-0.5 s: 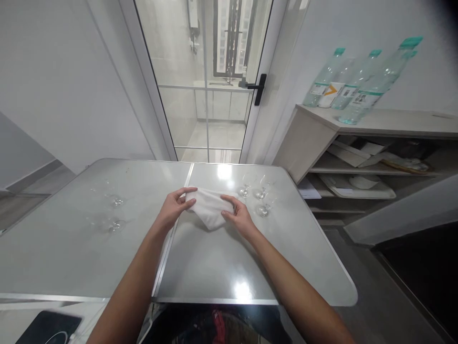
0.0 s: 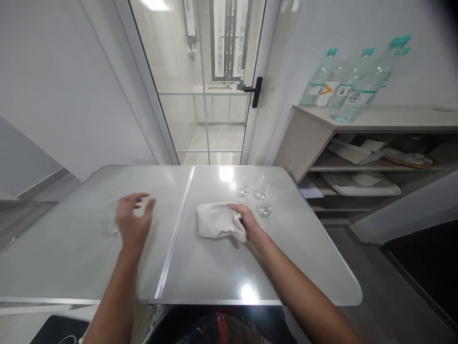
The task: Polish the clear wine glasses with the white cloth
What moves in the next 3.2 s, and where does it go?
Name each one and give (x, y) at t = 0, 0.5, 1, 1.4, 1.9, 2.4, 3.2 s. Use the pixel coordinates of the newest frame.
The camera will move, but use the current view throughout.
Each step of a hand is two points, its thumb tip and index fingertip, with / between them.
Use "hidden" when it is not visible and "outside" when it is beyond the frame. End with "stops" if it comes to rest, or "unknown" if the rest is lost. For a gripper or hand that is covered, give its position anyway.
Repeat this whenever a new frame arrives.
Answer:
white cloth: (219, 222) (226, 216) (227, 213) (228, 210) (221, 216) (230, 209) (225, 212)
clear wine glass: (107, 226) (107, 226) (119, 222) (203, 208) (207, 214) (215, 210) (215, 213)
right hand: (229, 207)/(228, 210) (236, 201)/(230, 204) (237, 199)/(230, 201) (234, 201)/(233, 204) (221, 223)/(217, 203) (226, 208)/(231, 194) (225, 208)/(227, 197)

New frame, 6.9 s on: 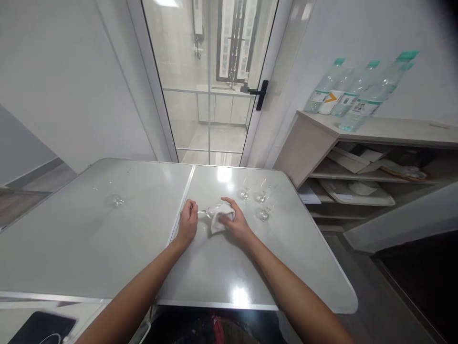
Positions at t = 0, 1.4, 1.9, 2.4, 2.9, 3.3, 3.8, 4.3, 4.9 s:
white cloth: (222, 216) (216, 215) (231, 207) (227, 208) (229, 208) (226, 211) (229, 216) (227, 213) (223, 218)
clear wine glass: (213, 213) (207, 214) (220, 209) (222, 207) (223, 205) (219, 208) (221, 215) (223, 211) (226, 205)
right hand: (220, 217)/(220, 201) (215, 224)/(210, 210) (229, 211)/(229, 201) (231, 208)/(230, 193) (227, 211)/(231, 195) (220, 217)/(223, 199) (224, 221)/(221, 205) (233, 207)/(222, 201) (222, 210)/(219, 210)

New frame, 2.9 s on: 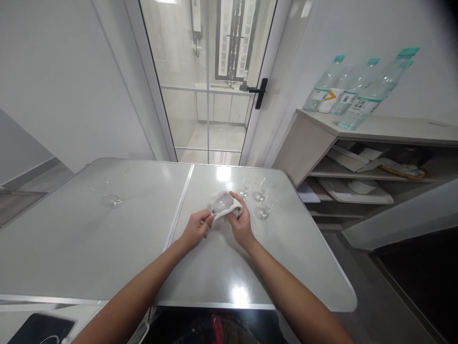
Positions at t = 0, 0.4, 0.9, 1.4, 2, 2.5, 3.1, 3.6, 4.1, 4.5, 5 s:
white cloth: (228, 208) (225, 211) (228, 216) (225, 213) (222, 218) (214, 225) (213, 231) (212, 230) (214, 229) (229, 207) (229, 212)
clear wine glass: (221, 205) (217, 209) (219, 215) (221, 211) (225, 205) (208, 213) (208, 215) (207, 214) (206, 213) (206, 208) (212, 226)
left hand: (213, 218)/(209, 228) (207, 217)/(205, 222) (209, 222)/(207, 228) (215, 220)/(214, 229) (215, 220)/(213, 202) (207, 212)/(207, 199) (204, 209)/(208, 201) (201, 208)/(208, 200) (201, 209)/(207, 198) (205, 217)/(195, 199) (219, 234)/(217, 218)
right hand: (226, 211)/(230, 195) (219, 218)/(222, 199) (223, 221)/(220, 205) (232, 207)/(220, 201) (221, 210)/(218, 210) (207, 224)/(209, 223) (210, 220)/(210, 226) (210, 220)/(206, 227) (210, 220)/(207, 226) (233, 201)/(228, 201) (221, 212)/(224, 210)

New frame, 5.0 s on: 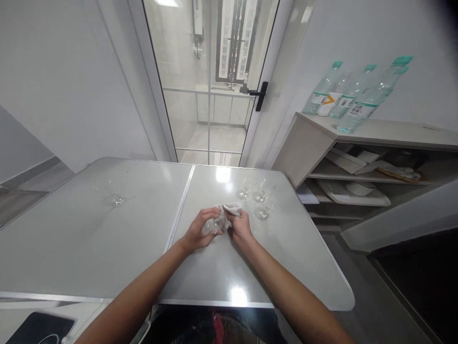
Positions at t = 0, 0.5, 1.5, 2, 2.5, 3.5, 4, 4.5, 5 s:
white cloth: (230, 212) (229, 213) (228, 227) (234, 221) (221, 220) (211, 228) (212, 227) (230, 205) (219, 224)
clear wine glass: (213, 226) (206, 211) (240, 207) (244, 203) stops
clear wine glass: (109, 194) (109, 194) (109, 194) (109, 194) (109, 194) (109, 194) (107, 197) (194, 209) (208, 217)
left hand: (221, 233)/(219, 217) (211, 217)/(200, 199) (204, 209)/(203, 195) (204, 208)/(206, 199) (217, 220)/(220, 217) unknown
right hand: (222, 212)/(226, 210) (224, 215)/(225, 214) (234, 235)/(236, 214) (239, 231)/(243, 213) (219, 213)/(220, 212) (215, 220)/(215, 218) (216, 220)/(215, 216) (229, 209)/(228, 205) (215, 222)/(211, 220)

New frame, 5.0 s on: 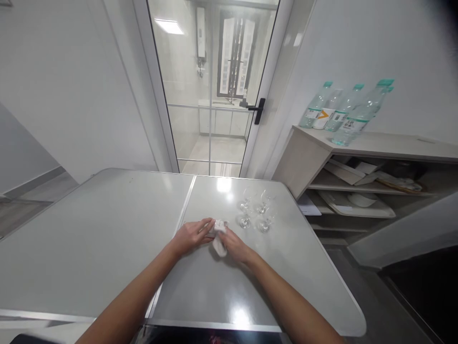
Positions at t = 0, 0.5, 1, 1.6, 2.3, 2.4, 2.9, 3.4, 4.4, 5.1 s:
white cloth: (220, 236) (218, 232) (220, 228) (221, 224) (225, 227) (224, 226) (225, 226) (229, 225) (225, 229) (222, 230)
clear wine glass: (208, 229) (212, 230) (213, 226) (212, 221) (214, 222) (211, 224) (213, 222) (217, 219) (222, 221) (218, 226)
left hand: (211, 237)/(216, 224) (212, 239)/(217, 223) (207, 223)/(202, 227) (199, 211)/(195, 219) (199, 214)/(195, 219) (198, 213)/(195, 219) (198, 213)/(194, 221) (207, 219)/(201, 221) (212, 227)/(210, 241) (202, 228)/(199, 242)
right hand: (216, 234)/(212, 232) (220, 244)/(219, 245) (216, 237)/(219, 236) (217, 232)/(220, 232) (223, 220)/(220, 222) (220, 225)/(219, 226) (221, 224)/(220, 224) (229, 216)/(226, 216) (236, 214)/(222, 213) (236, 214)/(226, 215)

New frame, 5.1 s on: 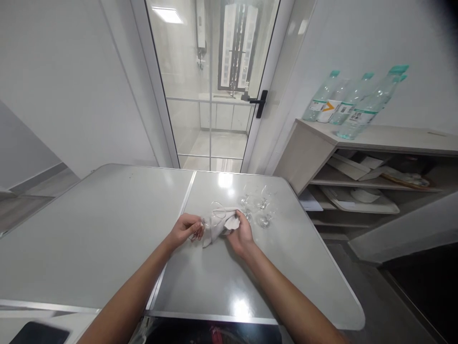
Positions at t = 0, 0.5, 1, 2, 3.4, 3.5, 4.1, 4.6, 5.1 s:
white cloth: (221, 225) (230, 219) (223, 221) (224, 221) (220, 244) (220, 245) stops
clear wine glass: (216, 222) (219, 216) (224, 222) (226, 221) (213, 226) (214, 226) (214, 227) (215, 228) (211, 230)
left hand: (201, 223)/(198, 237) (209, 220)/(204, 234) (214, 227)/(204, 240) (219, 228)/(209, 241) (216, 224)/(215, 217) (215, 226)/(217, 220) (216, 229)/(219, 220) (217, 232)/(221, 218) (214, 224)/(213, 223)
right hand: (235, 209)/(225, 210) (241, 207)/(225, 210) (225, 229)/(224, 209) (227, 225)/(230, 210) (206, 237)/(209, 226) (206, 238)/(209, 228) (206, 242)/(209, 232) (206, 246)/(208, 232) (205, 250)/(204, 234)

